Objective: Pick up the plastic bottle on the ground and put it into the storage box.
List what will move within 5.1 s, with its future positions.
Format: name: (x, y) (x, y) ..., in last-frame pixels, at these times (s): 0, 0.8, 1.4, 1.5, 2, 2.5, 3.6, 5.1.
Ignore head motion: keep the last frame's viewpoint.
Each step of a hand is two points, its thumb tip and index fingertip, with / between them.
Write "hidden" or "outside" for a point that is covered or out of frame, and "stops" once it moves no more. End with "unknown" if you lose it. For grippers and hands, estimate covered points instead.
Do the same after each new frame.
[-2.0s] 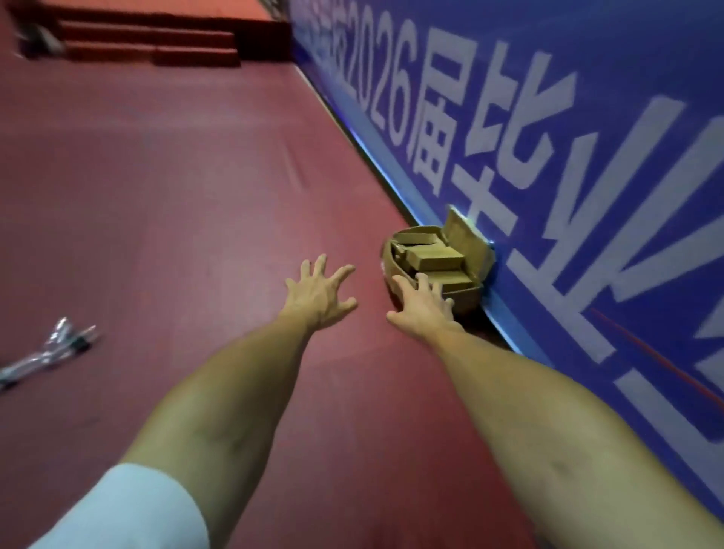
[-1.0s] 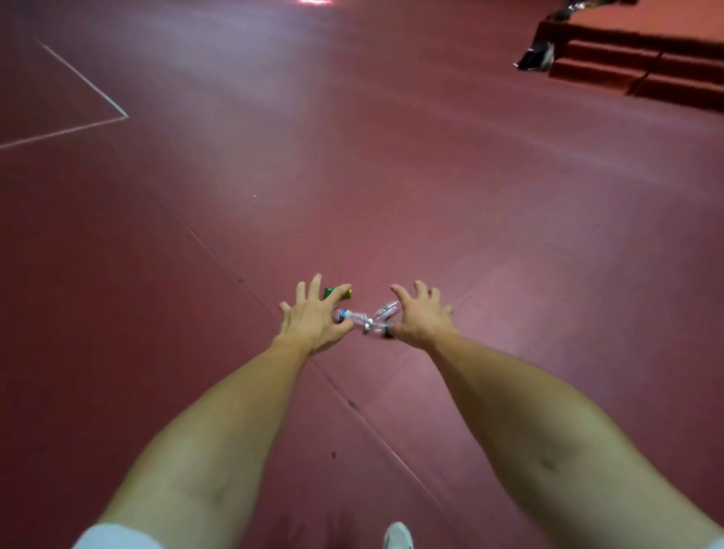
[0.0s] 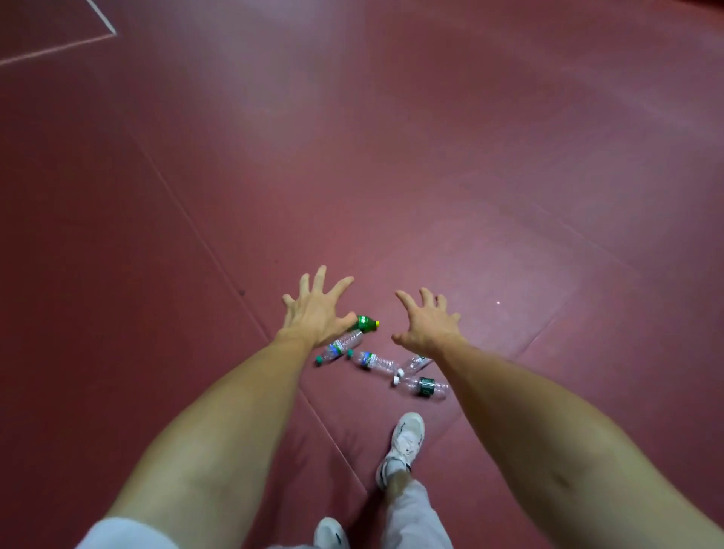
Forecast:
clear bottle with green cap: (339, 346) (339, 346) (339, 346) (339, 346) (339, 346) (340, 344) (352, 351) (530, 393)
clear bottle with green cap and blue label: (374, 362) (374, 362) (374, 362) (374, 359) (372, 350) (373, 356) (383, 359) (585, 504)
left hand: (352, 314)/(350, 277) (355, 344)/(353, 324) (357, 354)/(349, 335) (357, 355)/(349, 336) (356, 356)/(349, 335) (354, 356)/(348, 337) (356, 356)/(362, 341) (547, 415)/(585, 377)
right hand: (394, 334)/(399, 290) (364, 359)/(362, 329) (370, 368)/(366, 337) (371, 364)/(366, 335) (374, 343)/(376, 327) (362, 348)/(369, 345) (376, 364)/(379, 336) (564, 478)/(658, 468)

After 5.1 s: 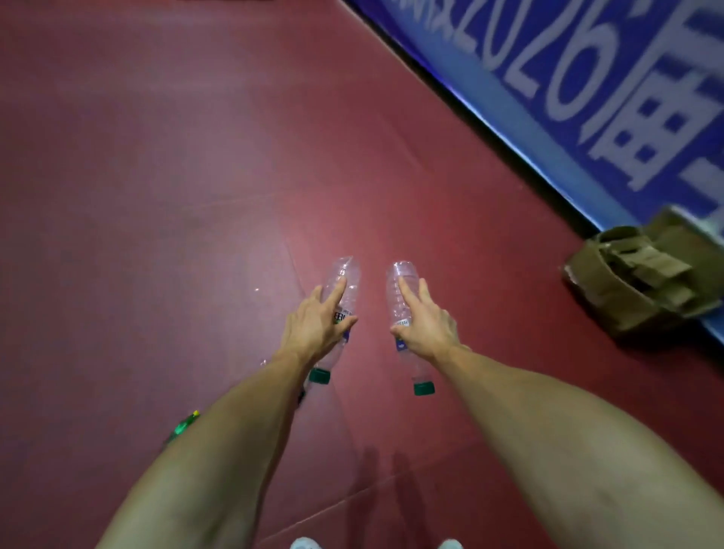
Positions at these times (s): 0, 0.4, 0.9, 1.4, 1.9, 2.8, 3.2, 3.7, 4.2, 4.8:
clear bottle with green cap: (337, 315) (582, 355) outside outside outside outside outside outside outside outside
clear bottle with green cap and blue label: (409, 323) (657, 400) outside outside outside outside outside outside outside outside
left hand: (355, 313)/(342, 274) (594, 362)/(597, 314) outside outside outside outside outside outside outside outside
right hand: (393, 326)/(402, 272) (651, 400)/(679, 346) outside outside outside outside outside outside outside outside

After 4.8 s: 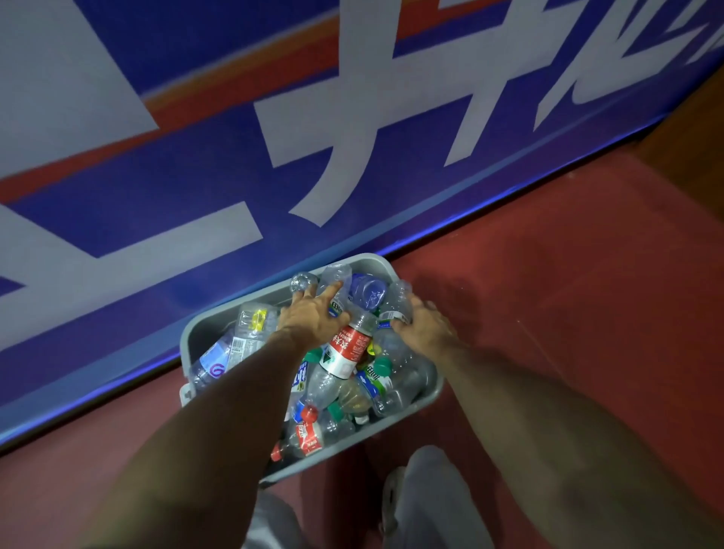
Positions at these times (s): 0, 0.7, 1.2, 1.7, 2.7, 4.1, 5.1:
clear bottle with green cap and blue label: (393, 320) (368, 397) hidden hidden hidden hidden hidden
left hand: (354, 312)/(339, 275) (442, 218)/(420, 80) unknown
right hand: (392, 319)/(409, 290) (575, 370)/(645, 218) unknown

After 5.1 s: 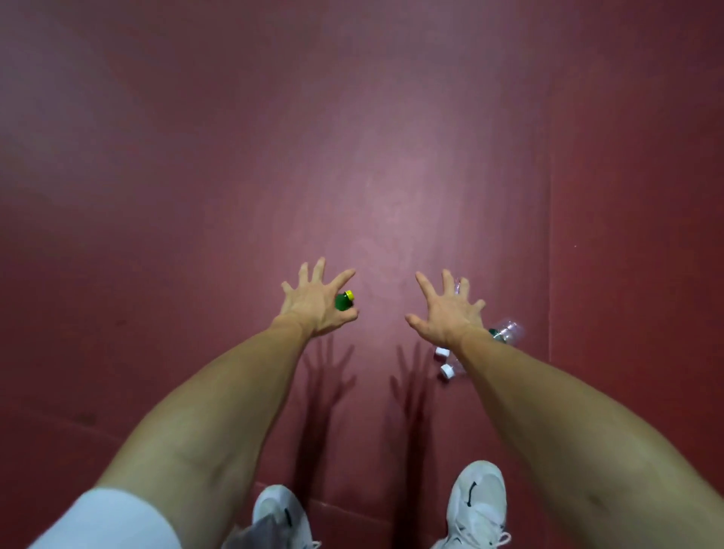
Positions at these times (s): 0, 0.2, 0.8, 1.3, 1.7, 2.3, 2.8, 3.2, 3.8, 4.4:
small green bottle with yellow cap: (342, 301) (342, 301) (342, 301) (396, 314) (407, 321) (422, 318) (429, 314) (430, 317) (424, 327) (421, 328)
wide clear C'estbon bottle with white cap: (456, 303) (456, 303) (456, 303) (451, 325) (457, 334) (457, 334) (462, 334) (461, 340) (453, 352) (450, 352)
clear bottle with white cap and dark green label: (491, 341) (491, 341) (491, 341) (491, 341) (491, 341) (499, 380) (489, 368) (489, 369) stops
left hand: (356, 310)/(352, 268) (361, 321)/(357, 284) (356, 327)/(358, 299) (401, 327)/(407, 299) (417, 332)/(420, 305) (451, 337)/(436, 310) (464, 337)/(445, 311) (461, 345)/(443, 316) (454, 356)/(438, 328) (452, 354)/(436, 327)
right hand: (408, 314)/(420, 271) (400, 326)/(411, 289) (417, 319)/(439, 290) (431, 331)/(446, 306) (475, 325)/(507, 316) (484, 349)/(515, 338) (477, 357)/(501, 330) (479, 358)/(507, 335) (468, 370)/(489, 334) (471, 371)/(488, 334)

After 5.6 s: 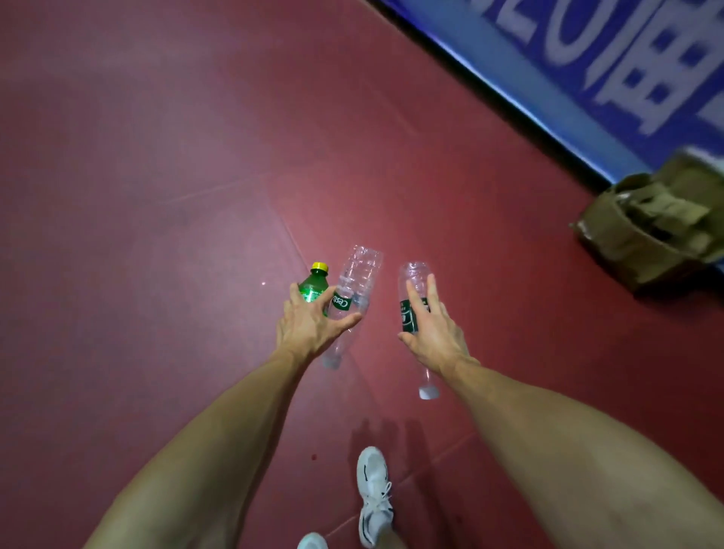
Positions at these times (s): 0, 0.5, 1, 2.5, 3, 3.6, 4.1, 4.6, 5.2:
small green bottle with yellow cap: (312, 292) (587, 250) outside outside outside outside outside outside outside
wide clear C'estbon bottle with white cap: (350, 301) (677, 287) outside outside outside outside outside outside outside
clear bottle with white cap and dark green label: (419, 324) (710, 361) outside outside outside outside outside outside outside
left hand: (359, 312)/(337, 291) (640, 305)/(605, 265) outside outside outside outside outside outside outside
right hand: (400, 332)/(410, 277) (678, 358)/outside outside outside outside outside outside outside outside

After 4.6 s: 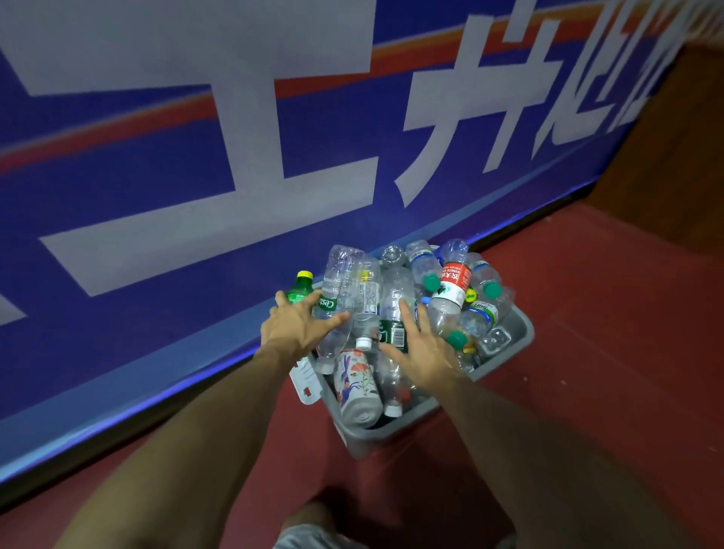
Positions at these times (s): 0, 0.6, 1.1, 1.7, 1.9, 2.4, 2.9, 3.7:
small green bottle with yellow cap: (299, 294) (311, 288) (306, 280) (320, 277) (331, 283) (330, 282) (323, 284) (324, 288)
wide clear C'estbon bottle with white cap: (336, 303) (350, 300) (370, 274) (427, 289) (425, 287) (421, 303) stops
left hand: (348, 314)/(319, 290) (356, 318)/(331, 284) (350, 313)/(330, 274) (356, 302)/(340, 273) (363, 297)/(350, 267) (360, 295)/(340, 264) (353, 299)/(333, 267) (345, 298)/(326, 268)
right hand: (382, 340)/(405, 297) (349, 277)/(388, 234) (373, 244)/(415, 220) (411, 254)/(442, 236) (411, 262)/(439, 242) (406, 278)/(438, 254) (411, 275)/(438, 262) (399, 265)/(424, 247)

